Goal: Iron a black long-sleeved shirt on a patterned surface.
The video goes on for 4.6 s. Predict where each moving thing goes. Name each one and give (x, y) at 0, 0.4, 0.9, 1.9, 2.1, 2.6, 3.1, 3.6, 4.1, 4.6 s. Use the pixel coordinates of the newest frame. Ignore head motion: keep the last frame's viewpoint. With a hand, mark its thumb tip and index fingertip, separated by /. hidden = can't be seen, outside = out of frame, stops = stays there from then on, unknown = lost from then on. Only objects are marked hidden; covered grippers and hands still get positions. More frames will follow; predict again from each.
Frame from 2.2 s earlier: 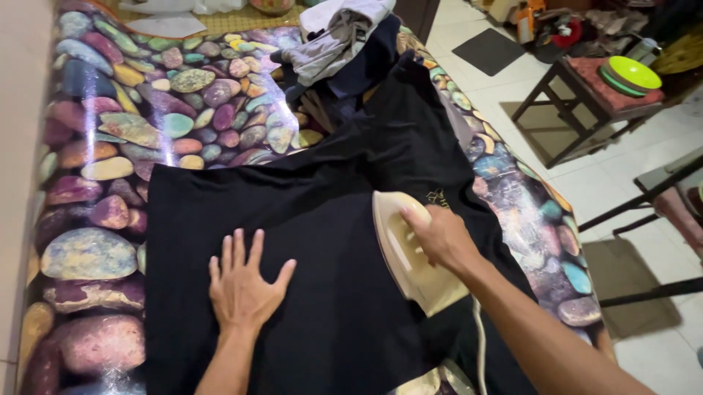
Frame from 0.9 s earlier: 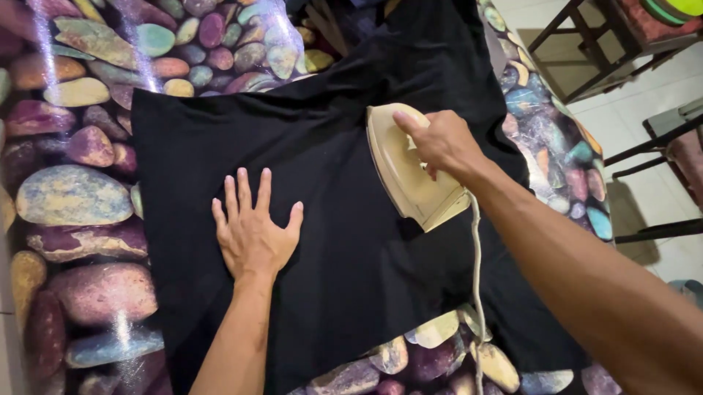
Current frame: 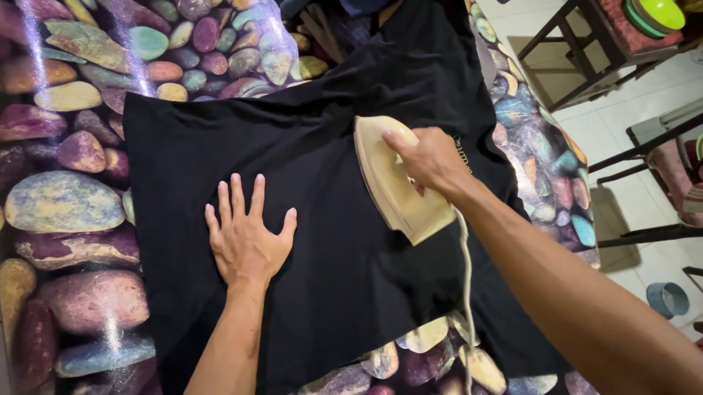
cream electric iron: (400, 178) (437, 228) (411, 199) (428, 222) (415, 205) (413, 209) (389, 169) (423, 216) (402, 207) (373, 185)
right hand: (387, 135)/(399, 159) (424, 190)/(438, 216) (399, 156)/(409, 178) (415, 180)/(427, 202) (403, 165)/(415, 188) (398, 170)/(411, 190) (369, 127)/(384, 147) (405, 176)/(418, 196) (387, 168)/(402, 190) (352, 139)/(367, 165)

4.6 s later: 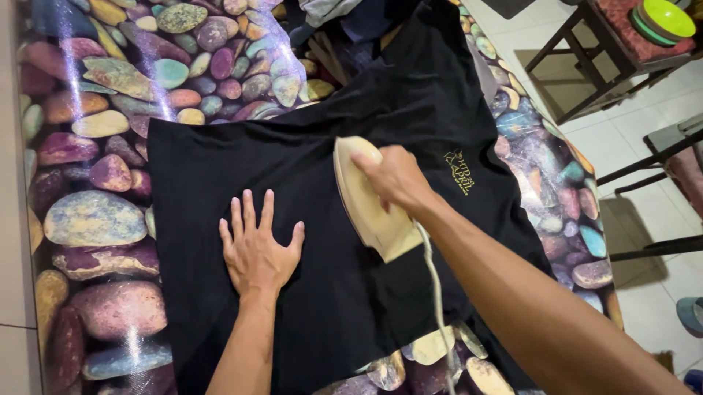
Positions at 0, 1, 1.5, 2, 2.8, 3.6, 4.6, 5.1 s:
cream electric iron: (375, 199) (352, 216) (356, 214) (347, 217) (278, 223) (273, 212) (264, 192) (239, 197)
left hand: (299, 225)/(266, 190) (295, 223)/(262, 187) (299, 208)/(268, 189) (337, 171)/(319, 184) (272, 171)/(253, 192) (270, 160)/(252, 182) (260, 143)/(241, 162) (235, 145)/(215, 167)
right hand: (353, 156)/(369, 180) (328, 169)/(339, 193) (348, 147)/(363, 188) (413, 190)/(419, 154) (394, 193)/(396, 151) (384, 194)/(385, 156) (390, 206)/(388, 166) (387, 205)/(386, 165)

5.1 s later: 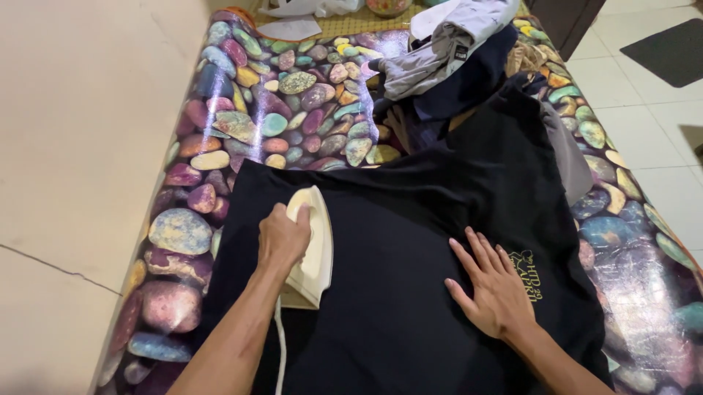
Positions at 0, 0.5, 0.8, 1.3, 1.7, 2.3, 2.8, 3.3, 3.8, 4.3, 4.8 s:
cream electric iron: (305, 248) (315, 246) (302, 227) (291, 258) (291, 227) (295, 221) (291, 256) (286, 260) (287, 226) (283, 233) (281, 261)
left hand: (309, 204)/(292, 219) (315, 207)/(297, 220) (304, 187)/(287, 201) (295, 215)/(278, 229) (292, 185)/(279, 203) (296, 177)/(284, 195) (294, 210)/(279, 224) (291, 214)/(276, 230) (289, 182)/(277, 200) (283, 190)/(269, 202) (284, 215)/(269, 231)
right hand: (449, 280)/(455, 237) (388, 231)/(389, 194) (378, 229)/(380, 192) stops

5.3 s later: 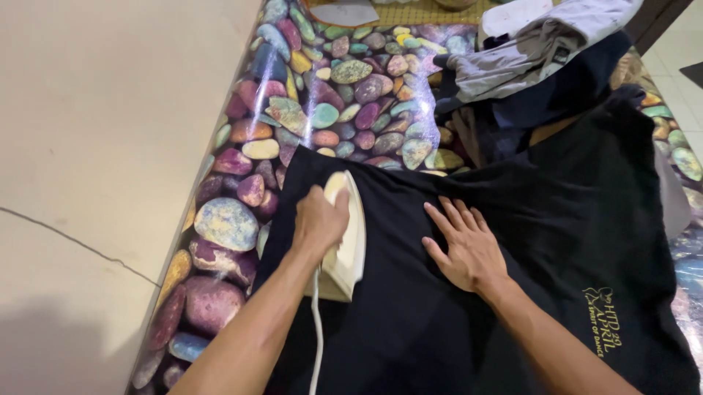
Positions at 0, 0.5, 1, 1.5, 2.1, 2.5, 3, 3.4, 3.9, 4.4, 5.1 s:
cream electric iron: (338, 236) (391, 268) (534, 295) (701, 309) outside outside outside outside outside outside outside
left hand: (346, 185)/(325, 197) (401, 207)/(381, 225) (525, 236)/(526, 247) (491, 243)/(489, 256) (453, 264)/(449, 272) (425, 265)/(422, 273) (450, 319)/(411, 256) (455, 329)/(397, 256) (441, 310)/(393, 252) (404, 275)/(369, 237) (317, 228)/(284, 220)
right hand: (426, 238)/(430, 200) (425, 217)/(424, 219) (533, 243)/(522, 264) (687, 296)/(677, 298) outside outside outside outside outside outside (588, 284)/(655, 259)

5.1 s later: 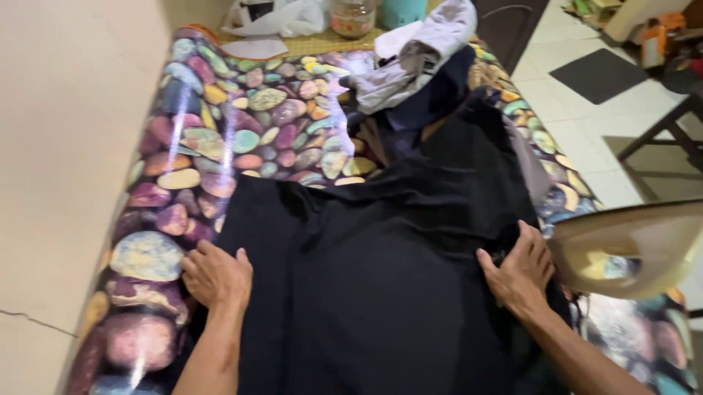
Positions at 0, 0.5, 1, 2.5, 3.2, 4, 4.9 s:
black shirt with gold logo: (379, 280) (356, 282) (341, 288) (353, 318) (357, 348) (359, 365) (359, 356)
left hand: (242, 250)/(207, 248) (178, 245)/(163, 248) (165, 255)/(131, 250) outside outside outside/(278, 386) (298, 339)/(274, 303)
right hand: (481, 252)/(523, 221) (454, 256)/(489, 219) (450, 258)/(488, 222) outside/(475, 372) outside outside/(457, 383) (458, 308)/(470, 265)

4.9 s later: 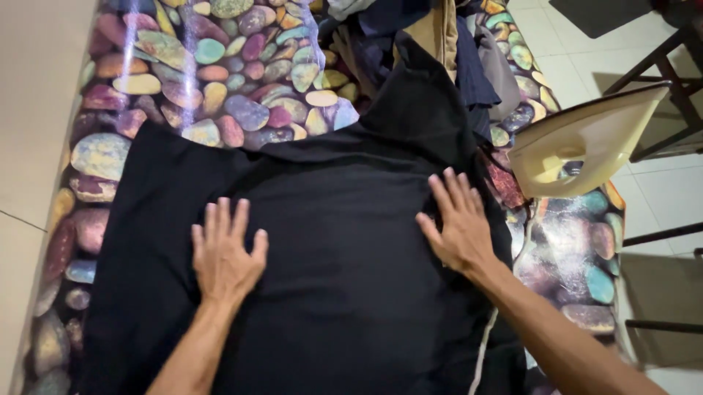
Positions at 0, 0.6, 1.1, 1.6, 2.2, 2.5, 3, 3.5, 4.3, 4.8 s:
cream electric iron: (579, 145) (579, 145) (579, 145) (579, 145) (563, 115) (496, 146) (414, 196) (419, 194) (448, 222) (424, 203)
left hand: (266, 235)/(243, 201) (272, 263)/(248, 224) (280, 226)/(250, 191) (285, 227)/(254, 192) (284, 223)/(254, 188) (285, 215)/(257, 181) (328, 204)/(315, 166) (338, 206)/(318, 165) (337, 201)/(323, 165) (320, 199)/(303, 161)
right hand: (422, 215)/(438, 177) (419, 260)/(436, 215) (416, 195)/(429, 155) (558, 164)/(623, 147) (551, 123)/(557, 127) (478, 109)/(490, 136) (394, 153)/(411, 183) (408, 146)/(417, 180) (447, 175)/(455, 209) (423, 157)/(428, 194)

